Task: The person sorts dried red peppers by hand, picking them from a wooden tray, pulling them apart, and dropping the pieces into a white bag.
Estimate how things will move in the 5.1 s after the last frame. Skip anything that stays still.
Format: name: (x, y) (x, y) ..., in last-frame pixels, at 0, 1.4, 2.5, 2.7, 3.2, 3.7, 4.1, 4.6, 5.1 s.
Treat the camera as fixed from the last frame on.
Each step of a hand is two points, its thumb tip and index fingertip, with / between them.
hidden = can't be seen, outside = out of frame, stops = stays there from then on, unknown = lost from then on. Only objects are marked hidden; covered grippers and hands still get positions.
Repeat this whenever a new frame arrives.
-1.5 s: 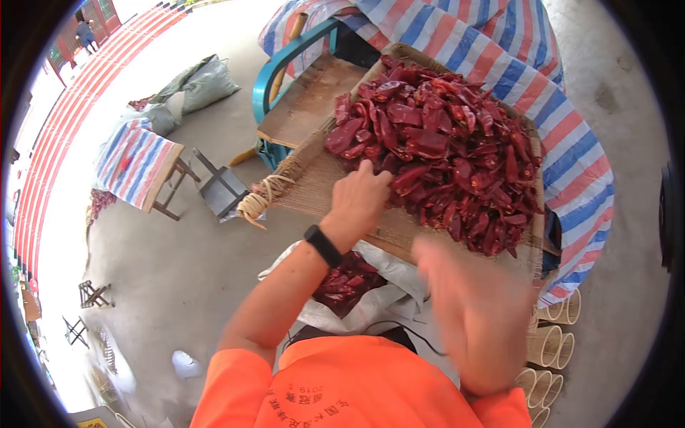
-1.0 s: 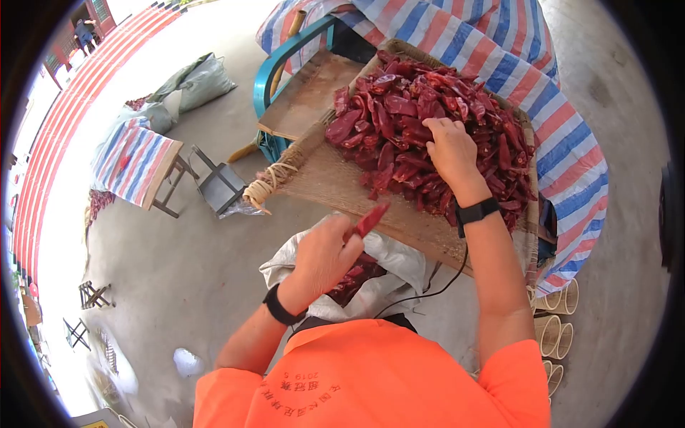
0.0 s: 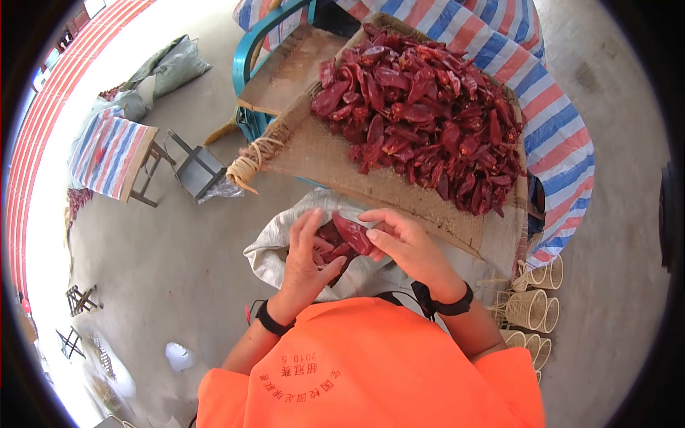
white woven bag: (316, 246) (316, 246) (316, 246) (316, 246) (316, 246) (338, 245) (345, 256) (376, 258) (376, 258)
dried red pepper: hidden hidden (365, 210) (345, 210) hidden hidden hidden hidden hidden
bunch of dried red peppers: hidden (407, 115) (401, 214) (397, 214) (392, 222) hidden hidden hidden hidden
left hand: (340, 256)/(323, 213) (338, 273)/(342, 258) (343, 202)/(354, 198) (331, 208)/(343, 204) (310, 239)/(314, 231) (328, 287)/(328, 282) (363, 230)/(366, 206) (392, 144)/(385, 120) (440, 281)/(429, 275)
right hand: (372, 231)/(361, 222) (422, 131)/(419, 111) (402, 199)/(391, 193) (396, 204)/(387, 197) (386, 231)/(377, 225) (370, 277)/(363, 270) (401, 320)/(403, 321) (457, 237)/(432, 242) (443, 181)/(436, 179)

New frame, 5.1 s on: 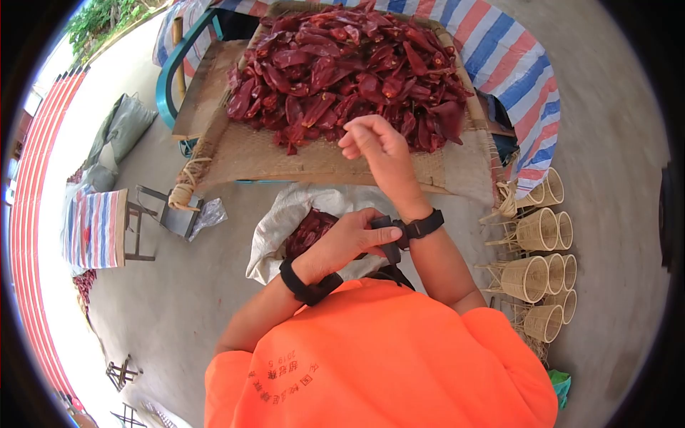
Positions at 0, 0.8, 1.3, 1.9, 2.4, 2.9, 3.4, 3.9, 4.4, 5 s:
dried red pepper: hidden hidden hidden hidden (326, 154) (316, 231) hidden hidden hidden hidden
dried red pepper: hidden hidden hidden hidden hidden (396, 90) (353, 153) hidden hidden hidden
dried red pepper: hidden hidden hidden hidden hidden hidden (407, 56) (410, 61) (351, 170) hidden
dried red pepper: hidden hidden hidden hidden hidden hidden (409, 78) (409, 78) (409, 78) (409, 92)
left hand: (397, 231)/(389, 229) (245, 129)/(275, 152) (242, 123)/(265, 141) (246, 168)/(256, 178) (308, 168)/(309, 145) (315, 240)/(316, 230) (318, 252)/(321, 243) (321, 265)/(324, 256) (310, 259)/(314, 251) (318, 254)/(321, 245)
right hand: (355, 129)/(349, 130) (317, 179)/(307, 180) (276, 239)/(284, 236) (372, 97)/(373, 73) (333, 151)/(325, 130) (394, 113)/(394, 93) (370, 176)/(364, 173) (415, 78)/(415, 52) (359, 175)/(361, 162) (425, 105)/(430, 94)

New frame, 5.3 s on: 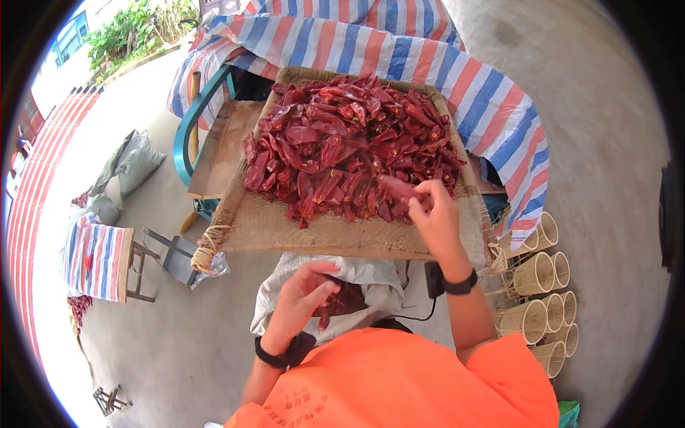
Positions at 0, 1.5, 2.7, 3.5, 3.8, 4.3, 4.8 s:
dried red pepper: hidden hidden (402, 217) (344, 273) hidden hidden hidden
left hand: (332, 288)/(333, 266) (353, 279)/(351, 262) (339, 290)/(340, 276) (339, 277)/(344, 270) (323, 289)/(317, 270) (336, 295)/(334, 280) (354, 270)/(357, 257)
right hand: (413, 203)/(419, 191) (393, 238)/(392, 231) (406, 222)/(406, 203) (415, 227)/(414, 206) (419, 217)/(426, 198) (434, 214)/(438, 205) (430, 214)/(429, 211)

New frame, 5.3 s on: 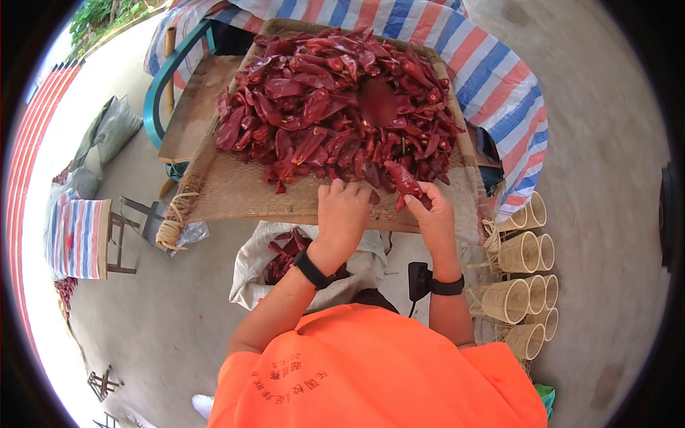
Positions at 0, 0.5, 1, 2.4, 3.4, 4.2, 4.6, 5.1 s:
white woven bag: (307, 264) (307, 264) (307, 264) (301, 265) (306, 281) (310, 286) (303, 276) (299, 270)
dried red pepper: (404, 182) (393, 186) (344, 234) hidden hidden hidden hidden hidden
dried red pepper: (372, 197) (357, 224) hidden hidden hidden hidden hidden hidden
left hand: (368, 207)/(368, 191) (352, 224)/(347, 220) (301, 262)/(300, 244) (272, 282)/(260, 279) (255, 293)/(235, 278) (268, 244)/(264, 231) (272, 297)/(262, 283) (278, 304)/(275, 288)
right hand: (408, 196)/(408, 188) (396, 204)/(397, 186) (347, 248)/(348, 231) (339, 286)/(350, 299) (378, 329)/(389, 328) (372, 325)/(381, 324) (365, 299)/(371, 291) (329, 176)/(333, 139)

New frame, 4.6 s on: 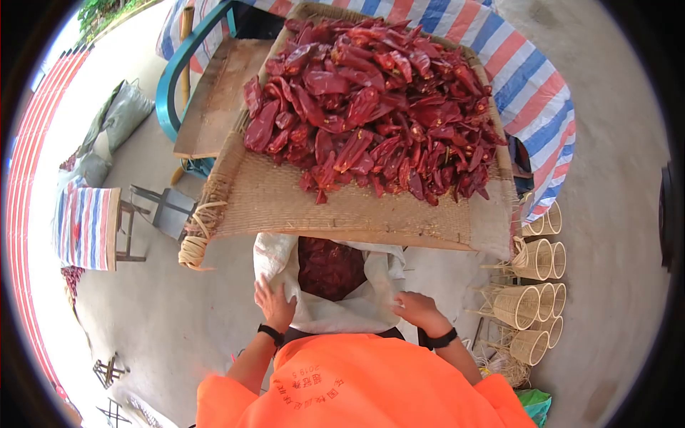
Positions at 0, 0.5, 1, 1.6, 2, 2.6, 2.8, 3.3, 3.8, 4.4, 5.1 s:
dried red pepper: hidden hidden (431, 182) (393, 248) (376, 278) hidden hidden hidden hidden hidden hidden
dried red pepper: hidden hidden hidden (419, 254) (420, 267) (391, 284) (378, 290) hidden hidden hidden hidden
dried red pepper: hidden hidden hidden hidden hidden hidden hidden hidden hidden (410, 201) (393, 218)
left hand: (295, 299)/(285, 285) (303, 309)/(299, 292) (320, 302)/(321, 288) (405, 267)/(407, 233) (382, 294)/(386, 271) (373, 298)/(372, 281) (354, 287)/(352, 283) (330, 293)/(331, 280) (344, 311)/(347, 302) (331, 206)/(320, 186) (325, 204)/(324, 188)
right hand: (393, 307)/(398, 299) (376, 188)/(384, 148) (435, 189)/(439, 175) (422, 258)/(413, 236) (420, 272)/(416, 259) (388, 294)/(386, 277) (408, 288)/(401, 269) (384, 303)/(377, 287) (389, 207)/(394, 200) (408, 218)/(414, 198) (404, 229)/(405, 212)

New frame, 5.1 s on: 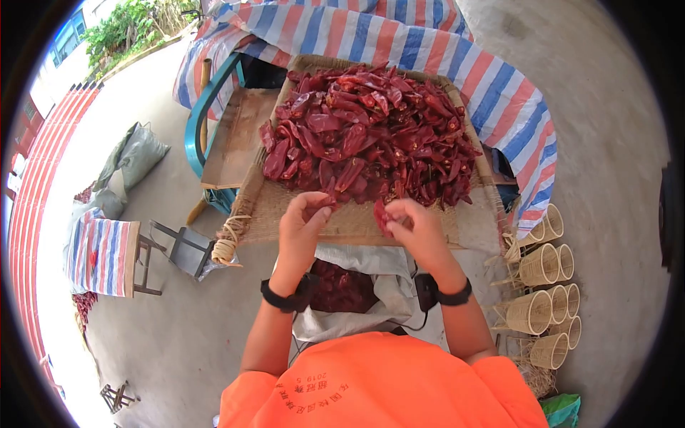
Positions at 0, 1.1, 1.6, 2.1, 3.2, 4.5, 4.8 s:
dried red pepper: hidden hidden hidden hidden (351, 187) (368, 280) hidden
left hand: (328, 210)/(326, 198) (356, 307)/(355, 293) (350, 288)/(352, 274) (354, 198)/(346, 187) (357, 313)/(358, 296) (333, 298)/(333, 291) (336, 311)/(333, 301)
right hand: (392, 225)/(390, 211) (344, 204)/(343, 183) (376, 217)/(373, 213) (373, 287)/(371, 265) (360, 198)/(358, 188) (390, 282)/(386, 260) (420, 185)/(430, 148)

